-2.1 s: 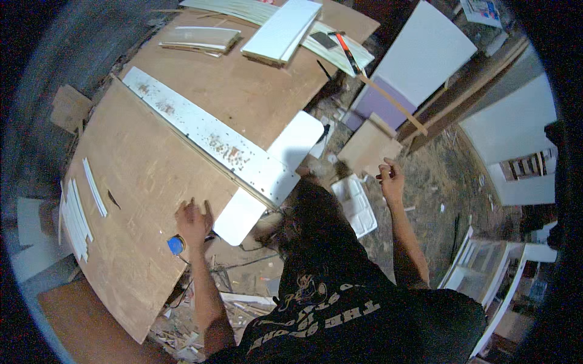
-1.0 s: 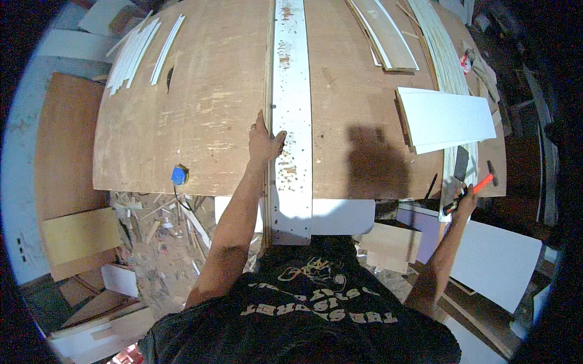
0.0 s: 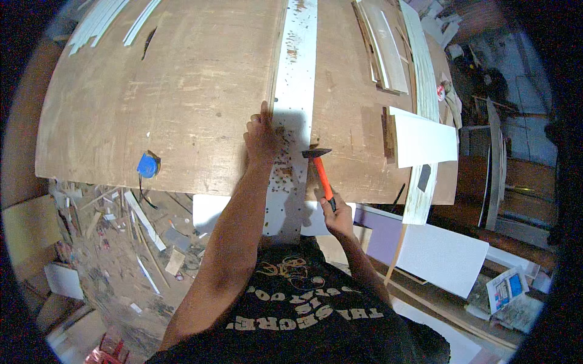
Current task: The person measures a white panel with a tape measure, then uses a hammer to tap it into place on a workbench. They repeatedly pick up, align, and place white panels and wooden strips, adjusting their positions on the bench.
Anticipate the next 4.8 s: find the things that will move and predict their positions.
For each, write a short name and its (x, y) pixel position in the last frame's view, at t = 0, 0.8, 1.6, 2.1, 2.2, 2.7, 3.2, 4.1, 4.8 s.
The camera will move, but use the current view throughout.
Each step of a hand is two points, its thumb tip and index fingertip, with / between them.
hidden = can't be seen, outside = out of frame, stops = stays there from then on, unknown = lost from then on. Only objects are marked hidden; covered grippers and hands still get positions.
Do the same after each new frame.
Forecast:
orange-handled hammer: (322, 175) (322, 163) (371, 90) (333, 16) (322, 22) (318, 25) (356, 93) (434, 193) (434, 204)
blue tape measure: (148, 165) (148, 165) (148, 165) (148, 165) (148, 165) (148, 165) (148, 165) (241, 155) (389, 178)
left hand: (278, 131)/(263, 103) (279, 129)/(262, 103) (283, 107)/(263, 85) (284, 92)/(267, 72) (284, 91)/(267, 71) (284, 89)/(266, 69) (283, 88)/(263, 66) (249, 159)/(235, 138) (401, 129)/(397, 102)
right hand: (325, 198)/(328, 195) (327, 192)/(333, 184) (346, 130)/(345, 130) (330, 45)/(335, 52) (327, 42)/(334, 48) (324, 44)/(331, 52) (341, 123)/(336, 128) (415, 202)/(422, 202) (392, 161)/(397, 159)

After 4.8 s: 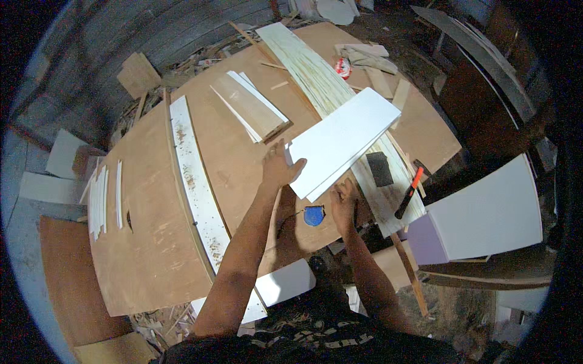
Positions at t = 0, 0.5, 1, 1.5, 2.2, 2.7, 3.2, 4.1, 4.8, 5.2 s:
narrow white panel: (343, 141) (343, 149) (341, 149) (201, 226) (148, 288) (163, 280) (177, 271) (171, 235) (173, 221) (179, 216)
left hand: (303, 162)/(282, 142) (323, 191)/(300, 182) (335, 189)/(314, 191) (212, 268)/(213, 249) (148, 294)/(155, 290) (148, 274)/(154, 273) (165, 256)/(160, 249) (169, 247)/(156, 241) (172, 224)/(162, 217) (176, 212)/(165, 204)
right hand: (332, 190)/(343, 181) (344, 192)/(358, 183) (355, 178)/(365, 169) (251, 241)/(254, 228) (174, 284)/(174, 276) (204, 319)/(201, 307) (219, 308)/(215, 292) (206, 240)/(199, 227) (206, 224)/(197, 212) (206, 228)/(207, 215)

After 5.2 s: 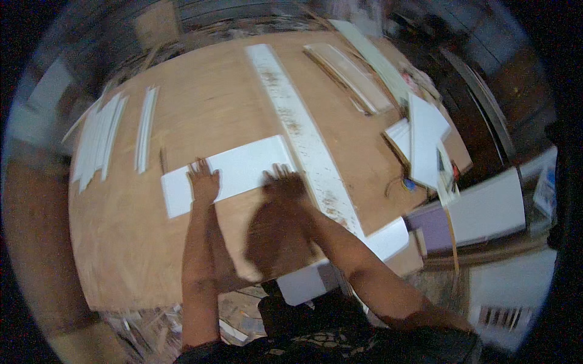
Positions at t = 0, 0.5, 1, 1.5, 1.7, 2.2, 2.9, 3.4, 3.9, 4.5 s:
narrow white panel: (230, 175) (214, 206) (206, 231) (221, 261) stops
square white panel with plywood back: hidden (403, 264) (403, 264) (403, 264) (403, 264) (403, 264) (406, 277) (424, 319) (366, 326) (356, 325)
left hand: (216, 172)/(199, 160) (230, 201)/(214, 184) (216, 237)/(203, 219) (278, 257)/(263, 250) (341, 279)/(332, 269) (339, 306)/(335, 302) (330, 308)/(325, 302) (390, 319)/(386, 321) (333, 351)/(335, 350) (235, 325)/(225, 292)
right hand: (269, 191)/(269, 176) (382, 321)/(388, 313) (301, 363)/(299, 363) (359, 336)/(356, 336) (397, 317)/(393, 317) (396, 284)/(397, 283) (412, 288)/(412, 286) (415, 335)/(418, 329) outside/(371, 362) (383, 351)/(376, 336)

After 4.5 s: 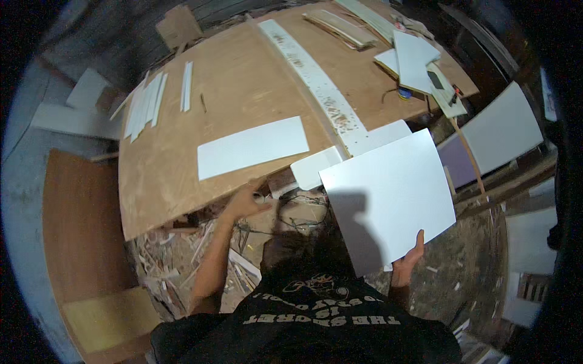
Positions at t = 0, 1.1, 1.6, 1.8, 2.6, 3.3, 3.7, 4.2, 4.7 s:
narrow white panel: (253, 147) (219, 150) (220, 166) (235, 163) (244, 162) (241, 147) (242, 151) (236, 151) (186, 178)
square white panel with plywood back: (388, 200) (370, 265) (388, 227) (373, 220) (312, 225) (283, 217) (303, 220) (306, 210) (320, 216)
left hand: (273, 205)/(264, 176) (205, 143)/(201, 139) (210, 186)/(214, 183) (224, 178)/(231, 176) (234, 202)/(227, 166) (233, 180)/(232, 150) (236, 173)/(228, 137) (221, 151)/(217, 152) (180, 193)/(190, 189)
right hand: (422, 230)/(413, 218) (366, 305)/(367, 292) (405, 267)/(399, 255) (393, 255)/(385, 245) (341, 256)/(334, 252) (314, 243)/(313, 236) (332, 251)/(329, 243) (344, 235)/(337, 230) (357, 243)/(350, 234)

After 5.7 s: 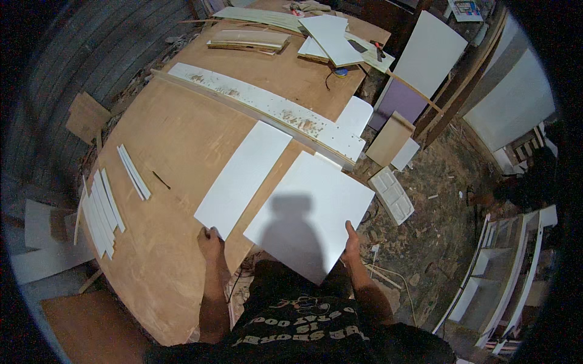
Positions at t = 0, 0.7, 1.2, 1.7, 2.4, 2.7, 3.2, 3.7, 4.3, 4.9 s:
narrow white panel: (243, 178) (231, 177) (242, 170) (242, 170) (242, 170) (241, 171) (236, 166) (215, 153) (212, 153) (212, 148)
square white panel with plywood back: (310, 217) (304, 198) (309, 187) (308, 189) (300, 201) (307, 197) (302, 188) (270, 182) (269, 174) (264, 174)
left hand: (213, 227)/(208, 228) (217, 225)/(215, 227) (240, 237)/(235, 233) (225, 262)/(227, 256) (264, 250)/(256, 246) (266, 169)/(245, 160) (261, 152)/(238, 147) (241, 137)/(220, 133) (239, 133)/(217, 128) (235, 132)/(214, 128)
right hand: (348, 221)/(338, 220) (341, 200)/(334, 200) (345, 193)/(334, 202) (339, 201)/(340, 210) (341, 220)/(335, 218) (351, 227)/(339, 220) (331, 218)/(316, 211) (311, 207)/(293, 195) (309, 198)/(290, 190) (303, 200)/(285, 189)

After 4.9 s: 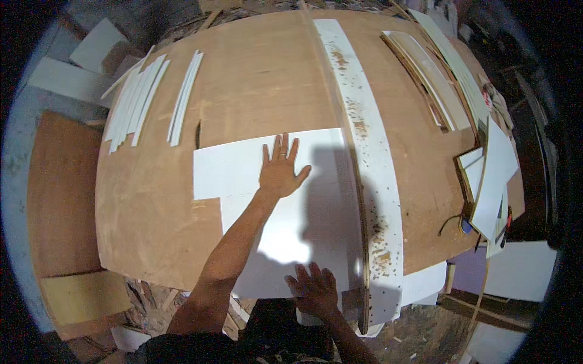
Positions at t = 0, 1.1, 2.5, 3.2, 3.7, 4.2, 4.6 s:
narrow white panel: (269, 162) (266, 135) (263, 58) (403, 160) (434, 189) stops
narrow white panel: (493, 177) (493, 177) (493, 177) (493, 177) (493, 177) (492, 178) (388, 264)
square white panel with plywood back: (290, 241) (292, 213) (288, 141) (251, 119) stops
left hand: (309, 168)/(295, 139) (306, 139)/(292, 114) (304, 47)/(288, 39) (383, 83)/(361, 94) (400, 160)/(396, 152) (368, 295)/(370, 283) (294, 306)/(304, 266)
right hand: (293, 297)/(290, 276) (286, 275)/(291, 249) (279, 187)/(281, 161) (417, 227)/(414, 215) (461, 228)/(463, 228) (459, 214)/(466, 206) (433, 303)/(435, 281)

